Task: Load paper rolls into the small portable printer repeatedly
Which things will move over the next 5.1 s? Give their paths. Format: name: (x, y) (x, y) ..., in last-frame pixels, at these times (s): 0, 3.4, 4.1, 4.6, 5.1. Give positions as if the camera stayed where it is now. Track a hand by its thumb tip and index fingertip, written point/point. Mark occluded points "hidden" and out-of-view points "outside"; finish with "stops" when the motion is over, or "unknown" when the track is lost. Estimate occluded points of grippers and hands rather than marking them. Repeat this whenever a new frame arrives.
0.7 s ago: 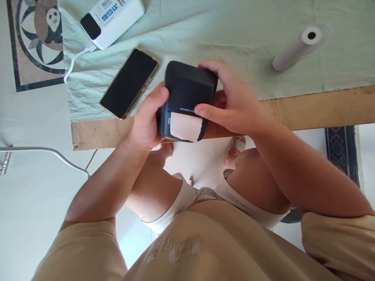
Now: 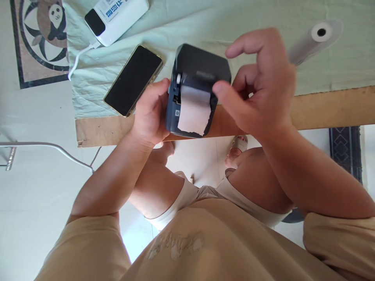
black portable printer: (195, 92) (197, 102) (196, 99) (194, 102) (195, 99)
thick white paper roll: (309, 43) (196, 99) (194, 122) (189, 131) (190, 127)
thin white paper roll: (195, 105) (254, 67) stops
left hand: (170, 63)/(194, 80) (177, 79)/(189, 93) (196, 115)/(190, 87) (187, 88)/(192, 88) (172, 74)/(188, 91)
right hand: (212, 90)/(220, 66) (210, 102)/(205, 108) (209, 100)/(207, 105) (196, 115)/(200, 74) (200, 112)/(203, 68)

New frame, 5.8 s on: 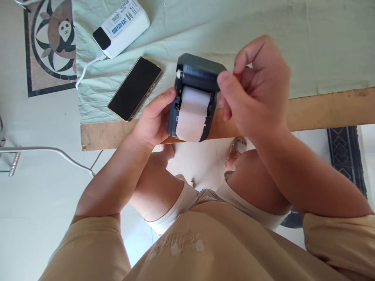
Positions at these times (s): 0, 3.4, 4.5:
thick white paper roll: (194, 108) (281, 65) (281, 65)
thin white paper roll: hidden (198, 100) (195, 117)
left hand: (177, 85)/(189, 95) (170, 84)/(184, 105) (189, 114)/(192, 90)
right hand: (218, 79)/(233, 79) (205, 101)/(203, 98) (238, 57)/(240, 7)

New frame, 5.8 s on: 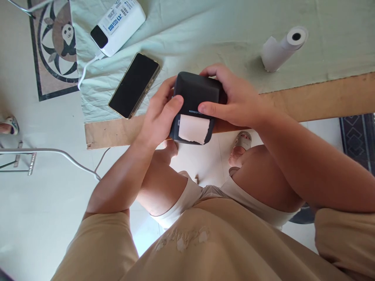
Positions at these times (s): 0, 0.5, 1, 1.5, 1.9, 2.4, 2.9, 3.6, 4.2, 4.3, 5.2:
black portable printer: (196, 106) (198, 113) stops
smartphone in clear case: (134, 85) (141, 80) (149, 89) stops
thin white paper roll: (193, 129) (199, 133) stops
left hand: (182, 94)/(186, 87) (150, 93)/(142, 73) (156, 94)/(144, 79) (152, 103)/(135, 80) stops
right hand: (194, 108)/(196, 80) (196, 112)/(194, 87) (195, 110)/(195, 86) (195, 110)/(194, 87) (195, 110)/(195, 86) (196, 110)/(195, 88) stops

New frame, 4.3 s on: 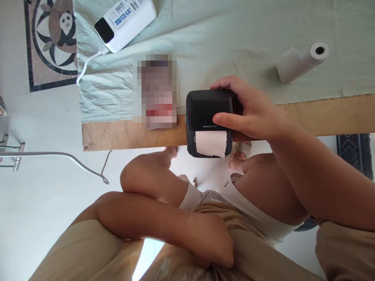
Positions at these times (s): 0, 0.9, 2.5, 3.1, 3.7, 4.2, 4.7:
left hand: (208, 263)/(212, 262) (201, 264)/(205, 255) (207, 247)/(205, 238) unknown

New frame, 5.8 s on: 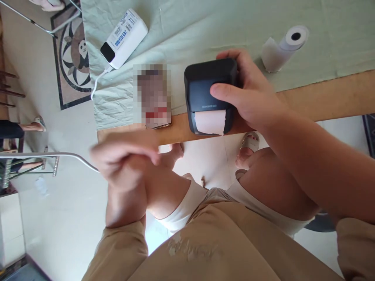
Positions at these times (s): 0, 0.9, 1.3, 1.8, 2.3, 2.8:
black portable printer: (210, 96) (210, 95) (210, 95) (200, 84) (194, 90) (195, 96)
smartphone in clear case: (155, 98) (158, 92) (149, 89) (134, 93) stops
thin white paper roll: (210, 122) (209, 121) (208, 121) (206, 123) (195, 116) (191, 120)
left hand: (174, 168)/(179, 157) (161, 108)/(136, 65) (157, 103)/(127, 67) unknown
right hand: (207, 91)/(214, 63) (206, 89)/(214, 67) (205, 90)/(213, 69) (204, 74)/(210, 54) (196, 78)/(194, 64) (198, 103)/(197, 64)

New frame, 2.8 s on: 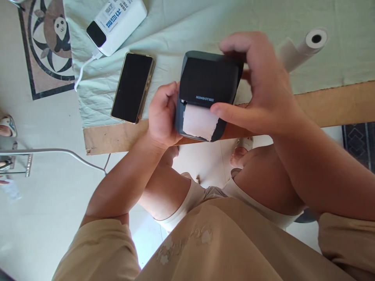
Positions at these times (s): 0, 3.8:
black portable printer: (207, 95) (210, 86)
left hand: (177, 81)/(197, 83) (195, 83)/(202, 86)

